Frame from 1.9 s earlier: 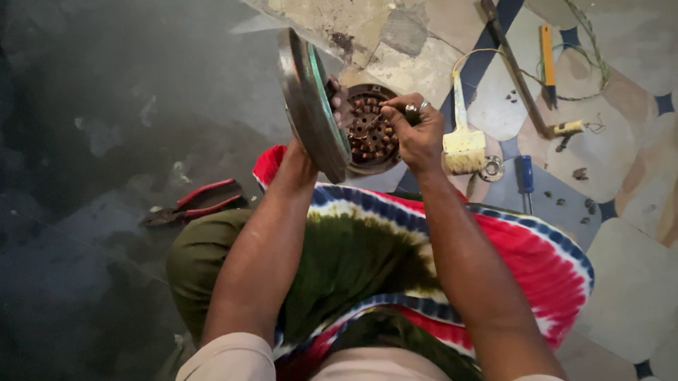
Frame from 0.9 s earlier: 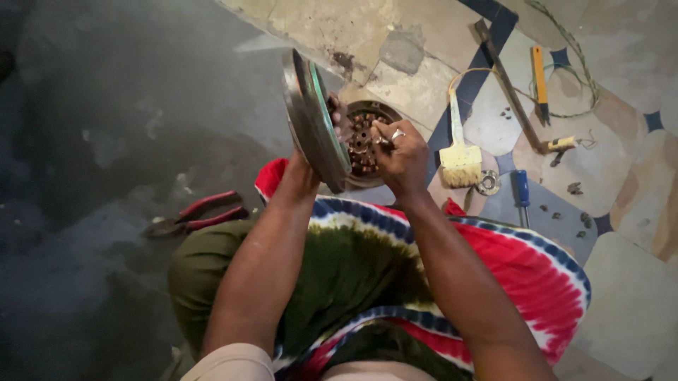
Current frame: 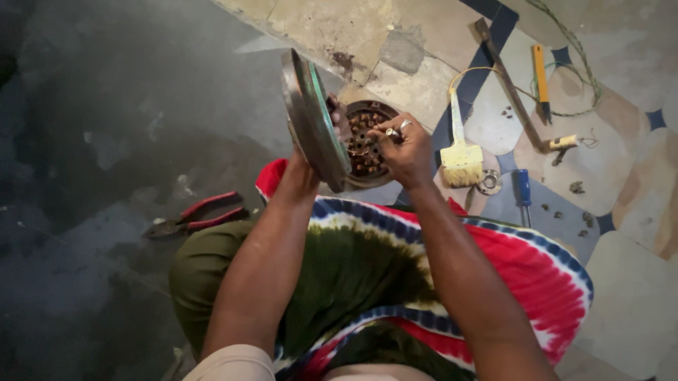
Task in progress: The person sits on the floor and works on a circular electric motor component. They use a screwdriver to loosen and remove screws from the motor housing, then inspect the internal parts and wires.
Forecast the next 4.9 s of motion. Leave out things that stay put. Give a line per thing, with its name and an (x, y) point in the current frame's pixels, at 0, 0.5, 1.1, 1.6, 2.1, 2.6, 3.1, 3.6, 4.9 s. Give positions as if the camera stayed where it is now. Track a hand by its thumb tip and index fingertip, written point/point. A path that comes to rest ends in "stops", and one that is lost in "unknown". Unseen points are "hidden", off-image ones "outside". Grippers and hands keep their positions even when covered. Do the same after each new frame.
grey round motor cover with bearing: (315, 121) (357, 111) (363, 108) (362, 109) (381, 125) (387, 131) (387, 135) stops
small tester screwdriver with orange shaft: (393, 135) (415, 121) (426, 135) (410, 130) hidden hidden hidden hidden hidden
left hand: (313, 108)/(333, 102) (309, 87)/(356, 88) (319, 85)/(367, 88) (315, 85)/(356, 87) (334, 93)/(355, 99) (340, 98)/(357, 105) stops
right hand: (369, 131)/(375, 130) (408, 125)/(399, 106) (405, 137)/(402, 125) (391, 137)/(383, 126) (392, 133)/(387, 118) (392, 124)/(384, 112) (394, 122)/(384, 112) (392, 120)/(381, 111) (403, 121)/(385, 116)

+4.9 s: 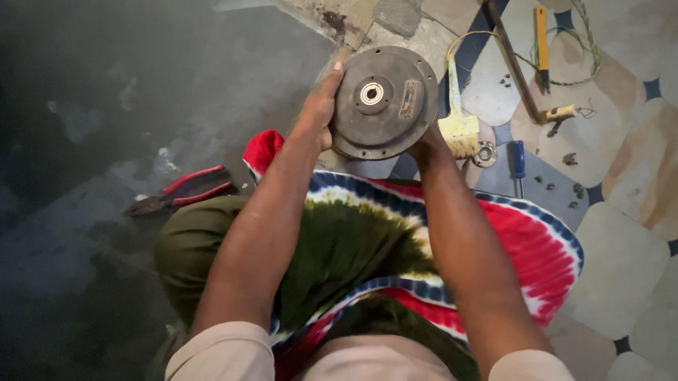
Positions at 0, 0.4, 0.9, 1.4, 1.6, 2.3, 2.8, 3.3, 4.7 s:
grey round motor cover with bearing: (383, 102) (384, 102) (376, 99) (372, 100) stops
small tester screwdriver with orange shaft: hidden hidden (441, 94) (432, 98) (431, 98) (428, 100) (424, 99) stops
left hand: (338, 62)/(354, 71) (339, 61)/(351, 70) (338, 62)/(345, 78) (340, 61)/(345, 77) (338, 61)/(343, 78) (328, 74)/(330, 76) (328, 71)/(326, 68) (325, 77)/(323, 77) (328, 76)/(326, 74)
right hand: (403, 85)/(384, 80) (443, 83)/(424, 70) (425, 79)/(418, 88) (420, 83)/(413, 94) (420, 82)/(413, 96) (416, 84)/(413, 101) (415, 88)/(413, 96) (409, 87)/(410, 86) (413, 89)/(416, 88)

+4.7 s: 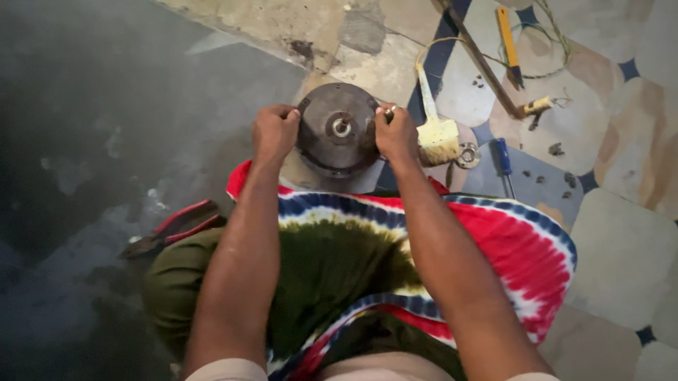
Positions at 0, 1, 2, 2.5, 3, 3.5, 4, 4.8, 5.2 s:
grey round motor cover with bearing: (339, 128) (337, 130) (332, 128) (331, 125) (331, 126) (334, 126) (332, 123) (279, 147) (283, 138)
dark brown motor housing with copper coils and shaft: (337, 173) (337, 173) (337, 173) (337, 173) (337, 173) (328, 170) (324, 167) (200, 132) (209, 121)
small tester screwdriver with orange shaft: (389, 115) (386, 107) (382, 113) (383, 115) (383, 121) hidden hidden (346, 142) (333, 164)
left hand: (295, 111)/(294, 109) (287, 119)/(282, 121) (287, 119)/(287, 126) (286, 116)/(283, 123) (285, 107)/(279, 125) (286, 109)/(288, 121) (283, 108)/(291, 116) (211, 106)/(245, 87) (218, 112)/(245, 91)
right hand: (379, 109)/(383, 107) (375, 109)/(377, 99) (370, 114)/(374, 113) (370, 109)/(372, 120) (374, 125)/(377, 122) (376, 116)/(379, 135) (373, 106)/(368, 114) (305, 170)/(338, 100) (332, 124)/(330, 100)

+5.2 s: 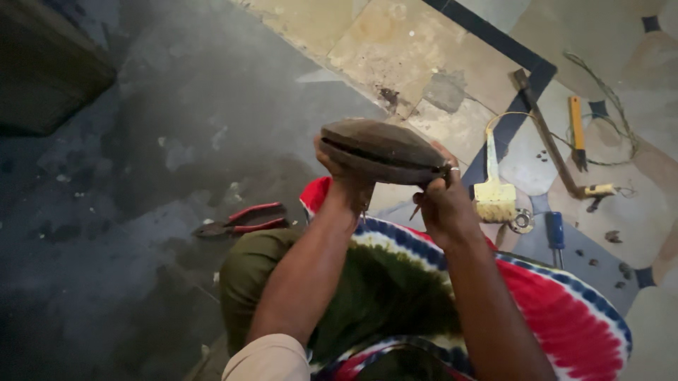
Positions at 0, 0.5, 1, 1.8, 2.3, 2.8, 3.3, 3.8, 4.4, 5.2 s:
grey round motor cover with bearing: (379, 167) hidden hidden hidden hidden hidden hidden hidden (396, 176) (401, 180)
dark brown motor housing with copper coils and shaft: (383, 143) (423, 182) (430, 185) (419, 177) (417, 179) (413, 176) (414, 171) (420, 168) (371, 205) (384, 199)
small tester screwdriver with orange shaft: (422, 201) (461, 191) (495, 183) (478, 178) (474, 180) (472, 183) (475, 184) (478, 181) (423, 236) (419, 172)
left hand: (325, 132)/(355, 121) (376, 131)/(407, 136) (389, 142)/(415, 151) (383, 146)/(404, 157) (381, 146)/(402, 157) (378, 142)/(397, 153) (383, 151)/(393, 154) (379, 140)/(400, 141) (384, 153)/(418, 152) (353, 159)/(386, 150)
right hand: (437, 166)/(429, 145) (482, 162)/(473, 159) (482, 169)/(476, 174) (464, 164)/(464, 169) (463, 167)/(462, 171) (463, 171)/(465, 178) (461, 167)/(458, 172) (444, 174)/(462, 160) (401, 229)/(399, 194) (437, 154)/(435, 152)

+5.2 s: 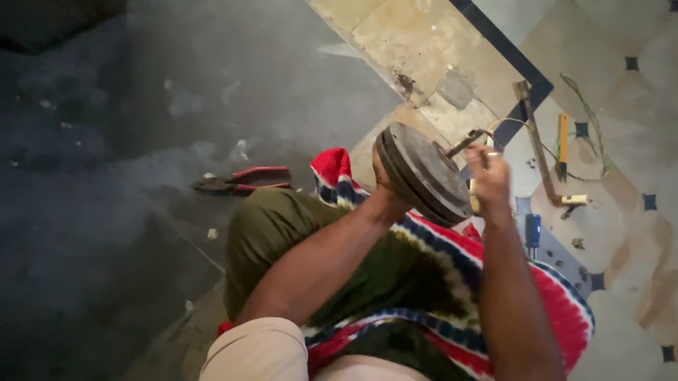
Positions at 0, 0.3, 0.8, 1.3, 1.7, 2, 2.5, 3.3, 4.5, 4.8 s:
grey round motor cover with bearing: (429, 171) (433, 171) (428, 170) (421, 169) (424, 171) (423, 172) (420, 169) (417, 167) (412, 159) (413, 158)
dark brown motor housing with copper coils and shaft: (405, 186) (412, 182) (406, 180) (399, 182) (403, 181) (399, 181) (398, 177) (394, 178) (394, 170) (396, 167)
small tester screwdriver with orange shaft: (462, 172) (463, 151) (464, 152) (458, 149) (463, 151) (464, 150) (464, 153) (456, 150) hidden hidden
left hand: (383, 136)/(422, 135) (388, 132)/(435, 136) (390, 129)/(428, 131) (392, 133)/(423, 133) (399, 134)/(428, 134) (403, 137)/(429, 134) (389, 135)/(415, 133) (383, 130)/(414, 128) (375, 127)/(401, 127) (377, 126)/(407, 129)
right hand: (468, 151)/(464, 147) (460, 155)/(443, 145) (456, 154)/(450, 152) (449, 154)/(446, 150) (456, 154)/(450, 150) (451, 154)/(447, 151) (450, 155)/(445, 151) (436, 148)/(429, 132) (436, 146)/(421, 134) (436, 146)/(417, 136)

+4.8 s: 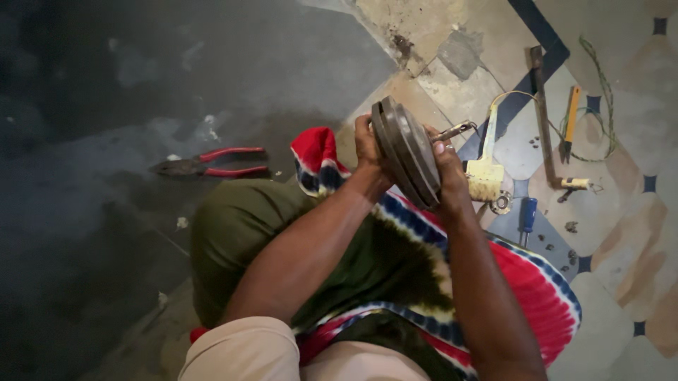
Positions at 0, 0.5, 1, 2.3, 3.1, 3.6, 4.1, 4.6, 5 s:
grey round motor cover with bearing: (412, 151) (411, 156) (437, 173) (424, 149) (423, 146) (428, 146) (431, 150) (429, 146) (426, 142)
dark brown motor housing with copper coils and shaft: (392, 161) (380, 165) (388, 176) (403, 192) (400, 187) stops
small tester screwdriver with orange shaft: hidden hidden hidden (483, 205) (484, 209) (491, 211) (459, 205) (494, 222) (497, 214)
left hand: (373, 111)/(407, 116) (370, 112)/(407, 112) (402, 111)/(444, 128) (404, 118)/(378, 127) (403, 117)/(378, 115) (394, 120)/(376, 109) (396, 138)/(376, 124) (387, 122)/(375, 124) (384, 127)/(376, 113)
right hand: (440, 143)/(419, 126) (477, 147)/(446, 129) (490, 173)/(463, 161) (474, 146)/(463, 148) (470, 152)/(462, 156) (471, 160)/(479, 158) (466, 166)/(475, 154) (442, 163)/(454, 154) (454, 159)/(469, 143)

